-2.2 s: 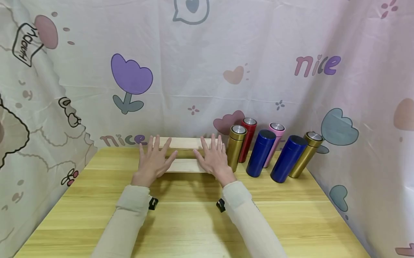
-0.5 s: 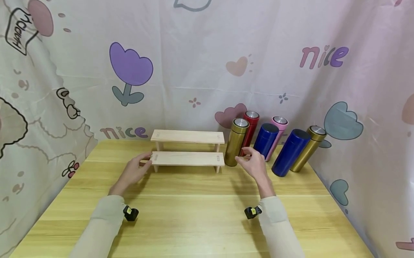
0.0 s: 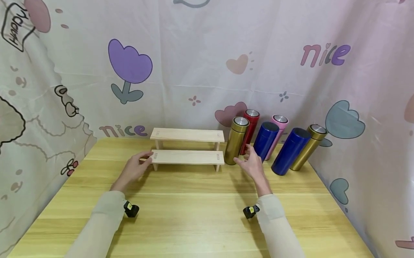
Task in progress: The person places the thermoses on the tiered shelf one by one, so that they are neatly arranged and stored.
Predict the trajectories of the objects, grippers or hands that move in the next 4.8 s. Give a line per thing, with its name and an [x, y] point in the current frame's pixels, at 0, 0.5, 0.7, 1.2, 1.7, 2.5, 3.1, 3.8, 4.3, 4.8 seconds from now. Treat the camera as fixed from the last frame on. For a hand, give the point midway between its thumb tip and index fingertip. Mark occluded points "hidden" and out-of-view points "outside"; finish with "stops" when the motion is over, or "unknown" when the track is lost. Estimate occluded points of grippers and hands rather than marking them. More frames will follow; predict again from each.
gold thermos: [235, 140] [235, 140] [235, 140] [235, 140] [236, 140] [235, 141] [237, 137] [235, 130] [228, 128] [220, 129]
right hand: [238, 152] [237, 151] [236, 151] [235, 150] [232, 148] [231, 149] [233, 146] [230, 141] [223, 139] [215, 139]

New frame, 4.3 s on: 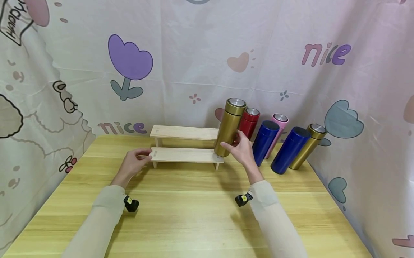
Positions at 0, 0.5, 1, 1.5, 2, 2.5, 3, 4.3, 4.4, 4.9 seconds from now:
gold thermos: [228, 127] [221, 127] [214, 128] [205, 128] [200, 128] [194, 124] [187, 118] [173, 108] [172, 108] [169, 106]
right hand: [223, 137] [215, 138] [209, 138] [200, 138] [194, 138] [189, 134] [183, 128] [168, 118] [168, 117] [164, 115]

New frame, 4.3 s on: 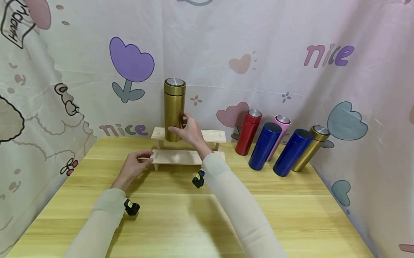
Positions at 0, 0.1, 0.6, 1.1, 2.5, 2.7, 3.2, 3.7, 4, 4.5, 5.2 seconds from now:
gold thermos: [174, 110] [173, 110] [170, 108] [169, 108] stops
right hand: [170, 120] [169, 119] [166, 117] [165, 118] [166, 117] [169, 117] [182, 131] [199, 141] [208, 146] [222, 154] [240, 159]

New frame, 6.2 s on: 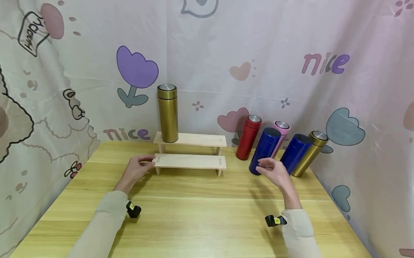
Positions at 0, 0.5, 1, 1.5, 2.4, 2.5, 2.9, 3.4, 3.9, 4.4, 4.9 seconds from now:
blue thermos: [264, 150] [264, 150] [264, 150] [264, 150] [264, 151] [264, 151] [263, 151] [260, 149] [257, 145] [252, 141] [249, 136]
right hand: [254, 166] [260, 169] [263, 170] [261, 169] [259, 164] [259, 163] [258, 163] [253, 162] [251, 157] [246, 154] [242, 150]

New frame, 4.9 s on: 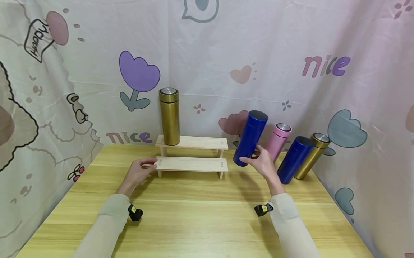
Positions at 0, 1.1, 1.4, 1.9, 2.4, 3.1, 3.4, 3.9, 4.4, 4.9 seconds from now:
blue thermos: [250, 138] [238, 128] [235, 126] [230, 123] [226, 121] [225, 123] [224, 124] [217, 121] [212, 119] [206, 118]
right hand: [243, 152] [232, 143] [229, 141] [224, 138] [221, 136] [220, 138] [218, 138] [212, 136] [206, 133] [202, 132]

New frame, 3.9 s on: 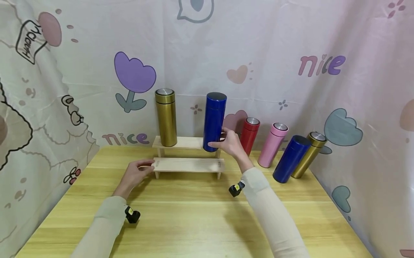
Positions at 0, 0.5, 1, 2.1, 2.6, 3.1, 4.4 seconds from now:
blue thermos: [213, 122] [209, 119] [203, 118] [197, 118] stops
right hand: [209, 136] [203, 133] [199, 132] [193, 133] [193, 132] [193, 133] [196, 135]

